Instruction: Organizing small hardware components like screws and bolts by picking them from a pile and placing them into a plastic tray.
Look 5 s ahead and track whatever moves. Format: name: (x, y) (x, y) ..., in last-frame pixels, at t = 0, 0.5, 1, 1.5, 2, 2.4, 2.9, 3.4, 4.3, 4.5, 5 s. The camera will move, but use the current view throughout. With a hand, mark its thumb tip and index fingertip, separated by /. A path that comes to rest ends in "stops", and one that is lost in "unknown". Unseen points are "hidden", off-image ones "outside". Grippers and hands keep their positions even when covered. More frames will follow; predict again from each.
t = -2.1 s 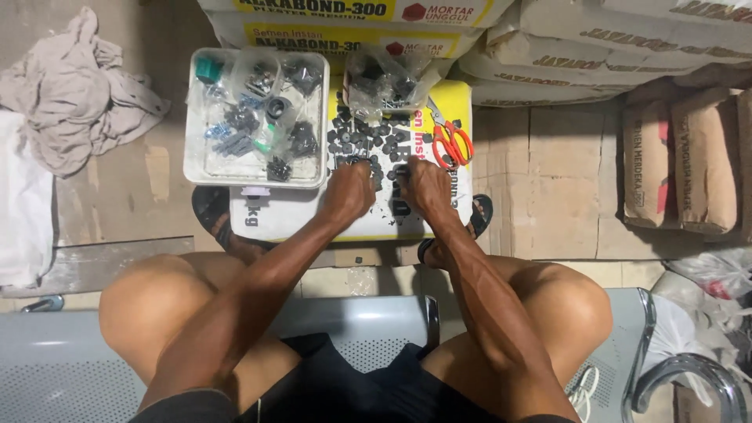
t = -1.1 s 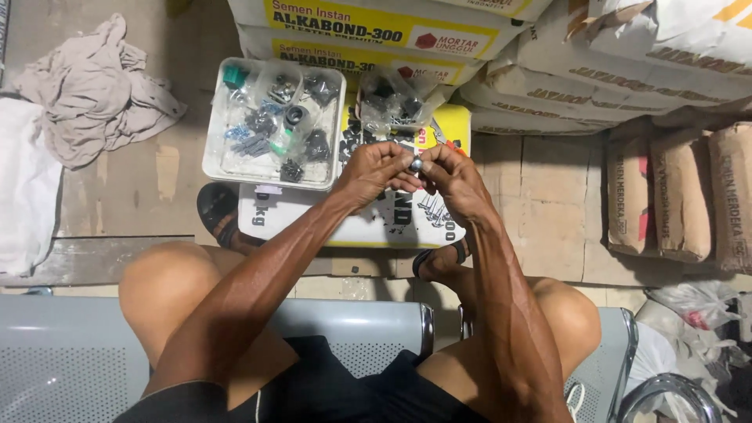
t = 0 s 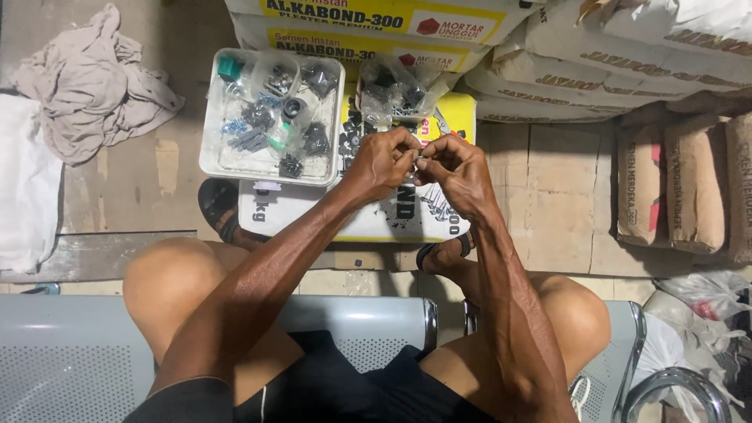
small round metal and black part: (417, 160) (423, 160) (429, 149) hidden hidden hidden hidden hidden hidden hidden hidden
small round metal and black part: hidden hidden hidden hidden hidden (363, 165) (397, 144) (418, 147) (420, 154) (428, 151) hidden
left hand: (409, 148)/(415, 147) (413, 160)/(421, 158) (420, 154)/(426, 148) (389, 167)/(391, 168) (380, 204)/(377, 207) (367, 201)/(364, 210) (391, 148)/(392, 146) (413, 146)/(413, 144) (410, 145)/(415, 146) (418, 152)/(424, 143) (381, 161)/(382, 164)
right hand: (417, 162)/(421, 156) (420, 169)/(425, 164) (426, 151)/(432, 151) (438, 192)/(440, 186) (423, 180)/(423, 180) (362, 165)/(363, 161) (405, 146)/(403, 137) (423, 150)/(420, 138) (423, 152)/(427, 151) (430, 149)/(435, 149) (427, 191)/(435, 192)

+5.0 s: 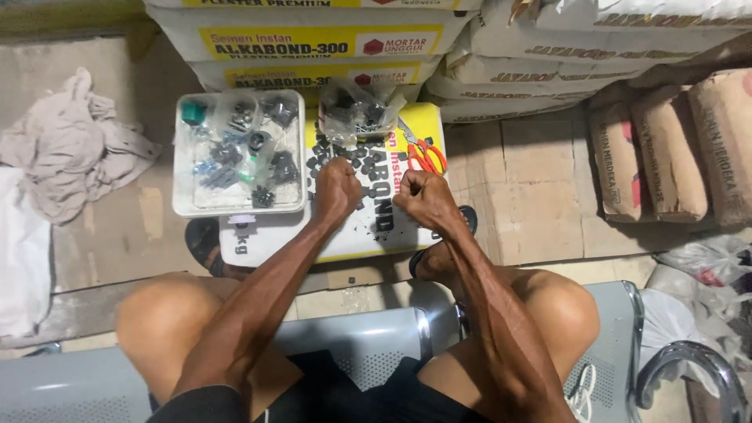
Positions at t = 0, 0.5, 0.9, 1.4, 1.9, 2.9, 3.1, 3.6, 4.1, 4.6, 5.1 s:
small round metal and black part: hidden hidden (347, 193) (386, 170) (376, 156) hidden hidden hidden hidden hidden hidden
small round metal and black part: hidden hidden hidden hidden hidden hidden (343, 184) (358, 168) (373, 152) (367, 163) (367, 171)
left hand: (352, 177)/(353, 180) (344, 213)/(342, 224) (345, 216)/(340, 222) (380, 164)/(384, 164) (373, 154)/(376, 156) (364, 215)/(363, 221) (363, 243)/(358, 247) (330, 180)/(329, 165) (357, 158)/(362, 163) (362, 165)/(369, 171) (365, 159)/(367, 157)
right hand: (398, 199)/(405, 200) (381, 184)/(382, 182) (350, 194)/(346, 190) (390, 172)/(390, 162) (377, 163)/(383, 166) (398, 189)/(398, 187) (345, 188)/(340, 183) (361, 171)/(359, 162) (384, 158)/(381, 145) (374, 166)/(367, 160) (369, 175)/(372, 167)

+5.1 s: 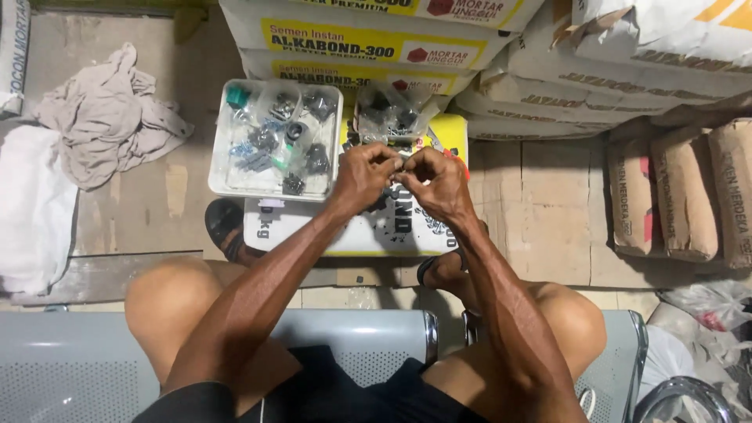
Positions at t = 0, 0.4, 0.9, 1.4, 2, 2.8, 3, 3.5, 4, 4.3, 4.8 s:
small round metal and black part: hidden hidden hidden (346, 196) (413, 166) (408, 167) (411, 164) hidden hidden hidden hidden
left hand: (397, 160)/(399, 158) (385, 179)/(385, 180) (373, 214)/(374, 212) (358, 225)/(360, 233) (406, 167)/(407, 170) (399, 167)/(401, 165) (409, 164)/(408, 157) (400, 168)/(401, 169) (388, 181)/(392, 183) (387, 177)/(389, 175) (390, 195)/(393, 192)
right hand: (400, 175)/(405, 167) (412, 206)/(415, 200) (409, 209)/(406, 197) (352, 194)/(347, 193) (413, 168)/(412, 157) (409, 172)/(411, 168) (414, 168)/(412, 162) (414, 190)/(414, 187) (423, 195)/(420, 194) (432, 190)/(431, 181) (435, 220)/(431, 200)

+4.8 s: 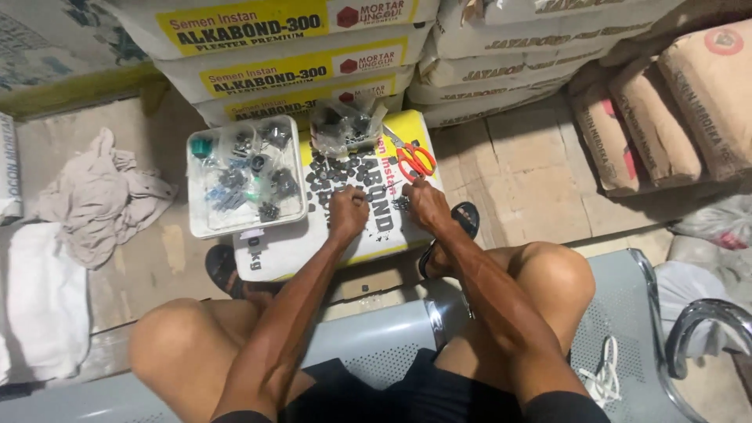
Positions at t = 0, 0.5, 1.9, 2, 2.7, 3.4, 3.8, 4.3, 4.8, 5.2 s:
small screw with washer: hidden hidden hidden hidden hidden hidden hidden (369, 151) (347, 170) (347, 169)
left hand: (362, 200)/(365, 196) (364, 191)/(367, 190) (339, 162)/(336, 157) (339, 162)/(337, 157) (352, 167)/(357, 162) (349, 202)/(343, 195) (352, 206)/(351, 205) (342, 207)/(342, 209) (329, 165)/(328, 162) (333, 167)/(335, 163)
right hand: (412, 212)/(403, 195) (411, 203)/(403, 198) (367, 172)/(360, 167) (362, 175)/(355, 171) (360, 167)/(354, 161) (361, 194)/(360, 188) (383, 203)/(379, 191) (373, 156)/(371, 158) (359, 172)/(348, 167) (358, 168)/(349, 163)

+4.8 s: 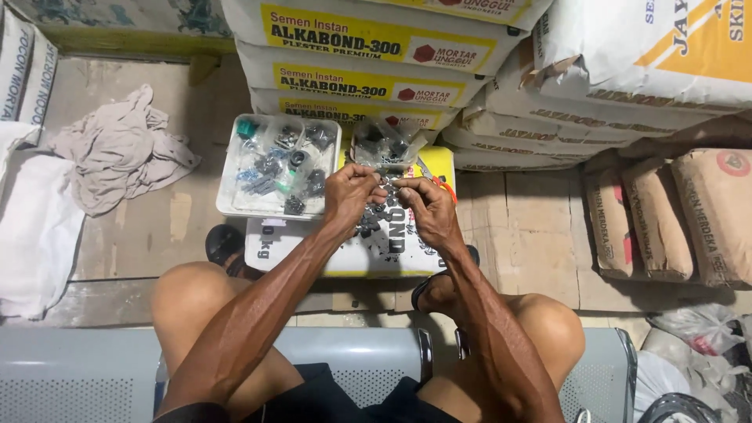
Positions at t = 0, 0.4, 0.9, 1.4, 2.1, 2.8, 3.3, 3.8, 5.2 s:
small screw with washer: hidden hidden hidden hidden hidden (386, 196) (387, 194) (382, 213) hidden
left hand: (374, 176)/(371, 173) (377, 179)/(379, 175) (381, 187)/(389, 181) (368, 226)/(369, 226) (373, 225)/(374, 225) (366, 187)/(368, 186) (382, 190)/(386, 189) (375, 225)/(374, 219) (373, 180)/(371, 176)
right hand: (404, 190)/(394, 183) (403, 186)/(395, 179) (394, 183)/(394, 179) (410, 211)/(407, 209) (410, 232)/(403, 227) (391, 199)/(390, 190) (389, 196)/(388, 188) (386, 215)/(387, 211) (392, 196)/(387, 190)

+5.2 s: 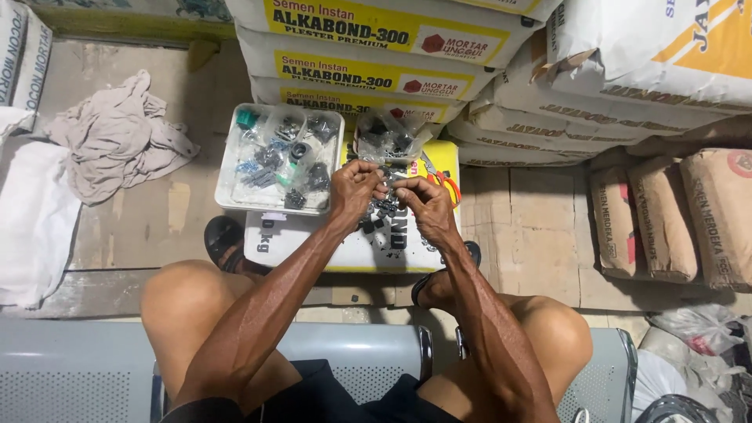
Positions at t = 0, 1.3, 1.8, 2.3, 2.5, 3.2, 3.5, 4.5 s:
small screw with washer: hidden hidden hidden (417, 212) (414, 198) (395, 193) (394, 194) hidden
left hand: (379, 173)/(377, 169) (370, 227)/(370, 225) (381, 224)/(380, 222) (381, 217)/(379, 219) (376, 220)/(374, 222) (384, 184)/(381, 178) (382, 182)/(379, 178) (379, 233)/(380, 230)
right hand: (399, 191)/(393, 185) (406, 207)/(407, 204) (426, 235)/(420, 226) (418, 213)/(417, 213) (417, 201)/(413, 195) (404, 195)/(398, 185) (402, 196)/(397, 187) (414, 202)/(416, 195)

